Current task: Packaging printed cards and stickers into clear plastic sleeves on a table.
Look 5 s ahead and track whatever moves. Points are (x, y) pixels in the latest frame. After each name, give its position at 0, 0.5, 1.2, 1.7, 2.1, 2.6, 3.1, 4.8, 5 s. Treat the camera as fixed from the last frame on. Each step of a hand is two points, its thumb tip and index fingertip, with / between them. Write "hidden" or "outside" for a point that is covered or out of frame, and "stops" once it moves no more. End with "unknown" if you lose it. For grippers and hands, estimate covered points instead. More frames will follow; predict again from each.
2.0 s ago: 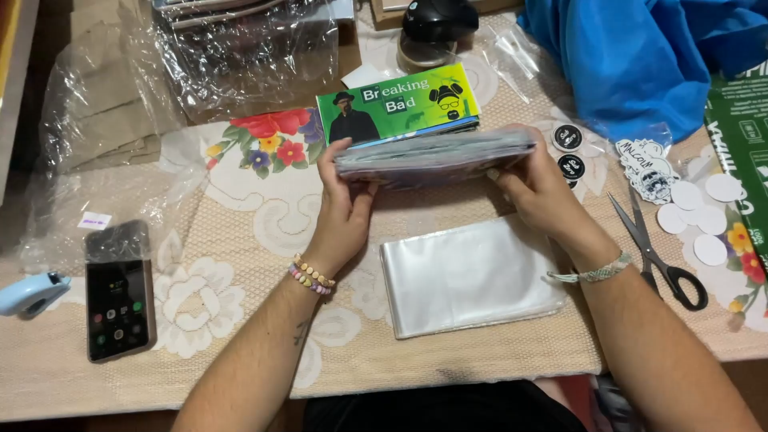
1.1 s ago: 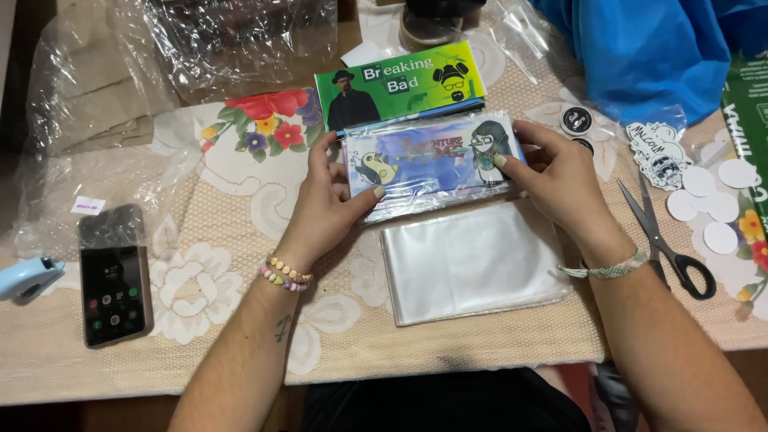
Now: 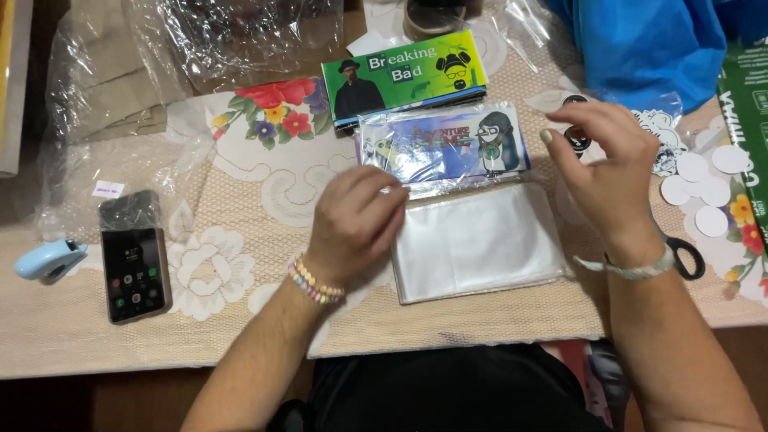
left hand: (404, 197)/(406, 193) (493, 292)/(495, 268) (486, 271)/(456, 269) (496, 277)/(474, 269) (488, 293)/(487, 250) (477, 276)/(487, 271) (481, 266)/(465, 264) unknown
right hand: (548, 127)/(548, 117) (545, 260)/(560, 226) (573, 234)/(589, 209) (512, 262)/(517, 205) (541, 231)/(530, 207) (549, 248)/(537, 218) (551, 247)/(541, 234) (391, 285)/(401, 266) (393, 269)/(393, 246)

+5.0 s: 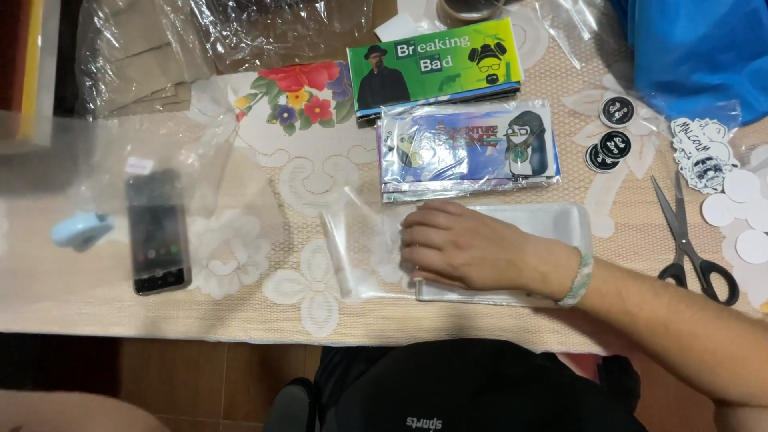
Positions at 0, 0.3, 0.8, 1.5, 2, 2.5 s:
clear plastic sleeve: hidden (417, 215) (567, 216) (501, 230) (497, 236) (528, 221)
right hand: (408, 279)/(410, 253) (556, 313)/(543, 98) (686, 149)/(759, 29) (653, 167)/(660, 156) (546, 206)/(549, 197) (587, 152)/(583, 159)

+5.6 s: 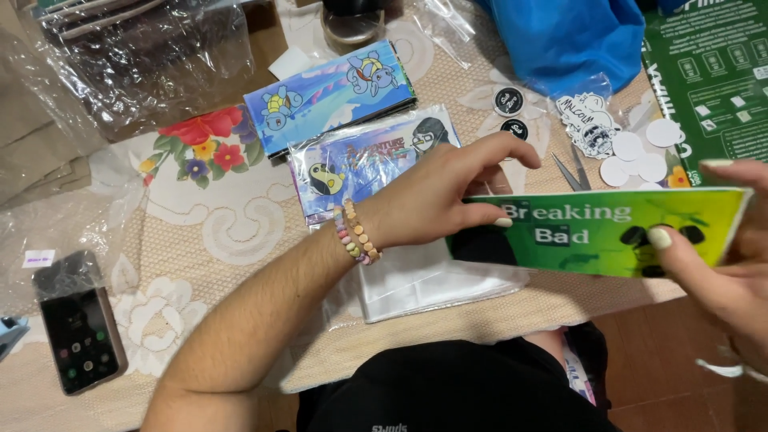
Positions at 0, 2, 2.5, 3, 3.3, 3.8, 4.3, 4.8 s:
green Breaking Bad card: (594, 232) (563, 202) (504, 296) (436, 260) (426, 263) (417, 263) (422, 254) (417, 255)
clear plastic sleeve: (438, 252) (552, 202) (498, 291) (432, 256) (421, 259) (410, 260) (421, 251) (415, 252)
left hand: (506, 220)/(530, 170) (496, 195)/(517, 154) (459, 261)/(465, 249) (359, 241)/(365, 208) (355, 266)/(326, 218) (432, 267)/(436, 262) (427, 253)/(439, 254) (437, 252)/(449, 237)

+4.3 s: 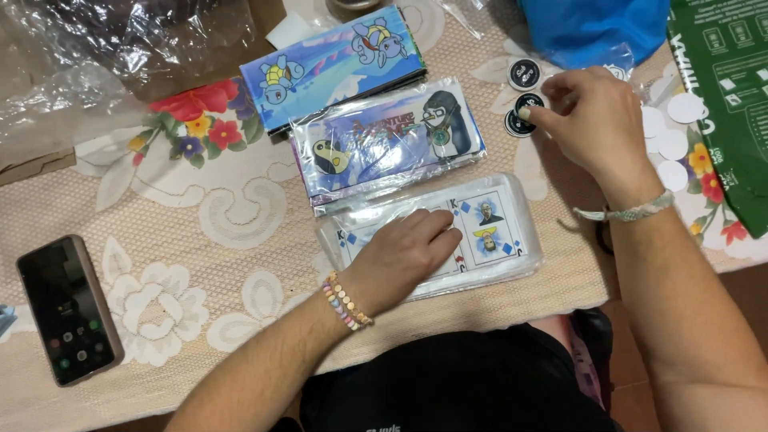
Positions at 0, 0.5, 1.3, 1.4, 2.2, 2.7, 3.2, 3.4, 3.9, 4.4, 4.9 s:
round black Sub Zero sticker: (529, 108) (538, 102) (415, 183) (417, 181) (412, 179) (406, 176) (404, 177) (404, 175) (403, 176) (407, 185) (423, 118)
left hand: (433, 240)/(446, 241) (446, 238)/(458, 222) (413, 188)/(414, 179) (415, 189)/(418, 177) (420, 192)/(426, 162) (416, 188)/(421, 158) (415, 186)/(418, 157) (413, 187)/(417, 158) (412, 188)/(417, 161) (394, 177)/(404, 172) (410, 181)/(418, 172)
right hand: (528, 111)/(547, 93) (549, 99)/(550, 90) (428, 197)/(424, 171) (427, 185)/(426, 163) (432, 169)/(420, 167) (425, 180)/(415, 168) (422, 182)/(411, 169) (422, 182)/(410, 171) (418, 184)/(407, 172) (417, 192)/(413, 201) (425, 175)/(435, 131)

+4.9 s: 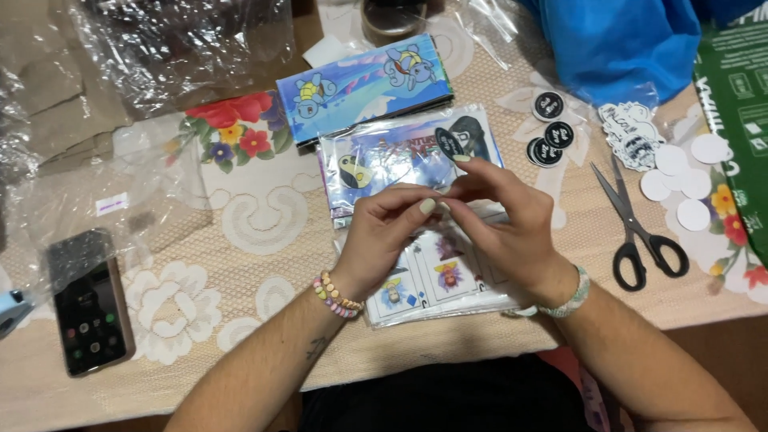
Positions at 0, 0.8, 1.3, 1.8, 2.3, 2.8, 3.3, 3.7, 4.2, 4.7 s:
round black Sub Zero sticker: (450, 143) (537, 199) (541, 207) (535, 210) (538, 216) (551, 236) (502, 254) stops
left hand: (431, 202)/(439, 193) (439, 212)/(447, 197) (433, 302)/(460, 277) (458, 291)/(467, 275) (461, 288)/(472, 272) (465, 294)/(470, 273) (464, 290)/(466, 275) stops
right hand: (447, 197)/(461, 156) (528, 256)/(538, 221) (512, 273)/(535, 227) (515, 274)/(534, 226) (542, 259)/(549, 213) (547, 253)/(553, 237) (520, 259)/(530, 216) (520, 258)/(536, 223) (510, 257)/(532, 229) (502, 249)/(547, 225)

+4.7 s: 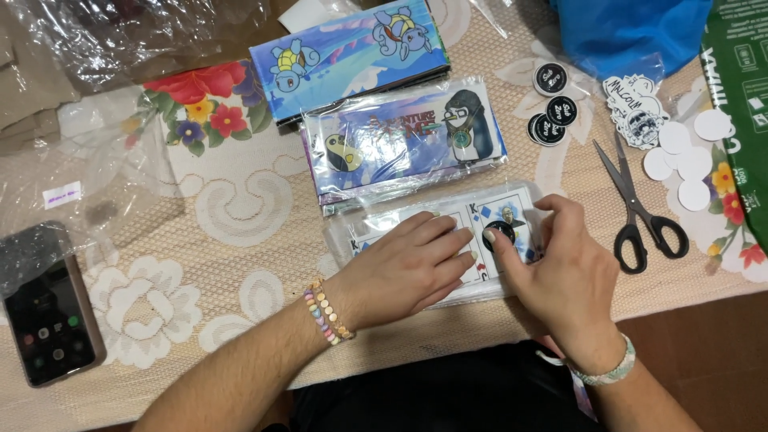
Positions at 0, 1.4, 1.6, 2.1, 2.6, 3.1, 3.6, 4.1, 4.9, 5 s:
green Breaking Bad card: (442, 246) (505, 217) (496, 211) (491, 208) (449, 156) (463, 151) (453, 198) (402, 255) (399, 137) (400, 136)
clear plastic sleeve: (438, 242) (505, 210) (496, 204) (491, 202) (449, 164) (461, 157) (453, 198) (405, 250) (399, 135) (400, 134)
round black Sub Zero sticker: (499, 235) (575, 230) (560, 216) (551, 220) hidden hidden hidden hidden hidden hidden
left hand: (463, 275)/(461, 260) (398, 217)/(376, 146) (400, 212)/(391, 196) (386, 199)/(380, 188) (325, 162)/(332, 148) (282, 165)/(292, 151) (375, 248)/(372, 196) (324, 228)/(333, 175) (328, 159)/(294, 107) (325, 161)/(303, 117)
right hand: (499, 231)/(546, 205) (598, 233)/(598, 194) (597, 224)/(594, 191) (584, 233)/(592, 202) (549, 167)/(555, 139) (577, 172)/(580, 178) (459, 307)/(499, 242) (498, 252)/(480, 226) (472, 123)/(494, 73) (475, 124)/(502, 72)

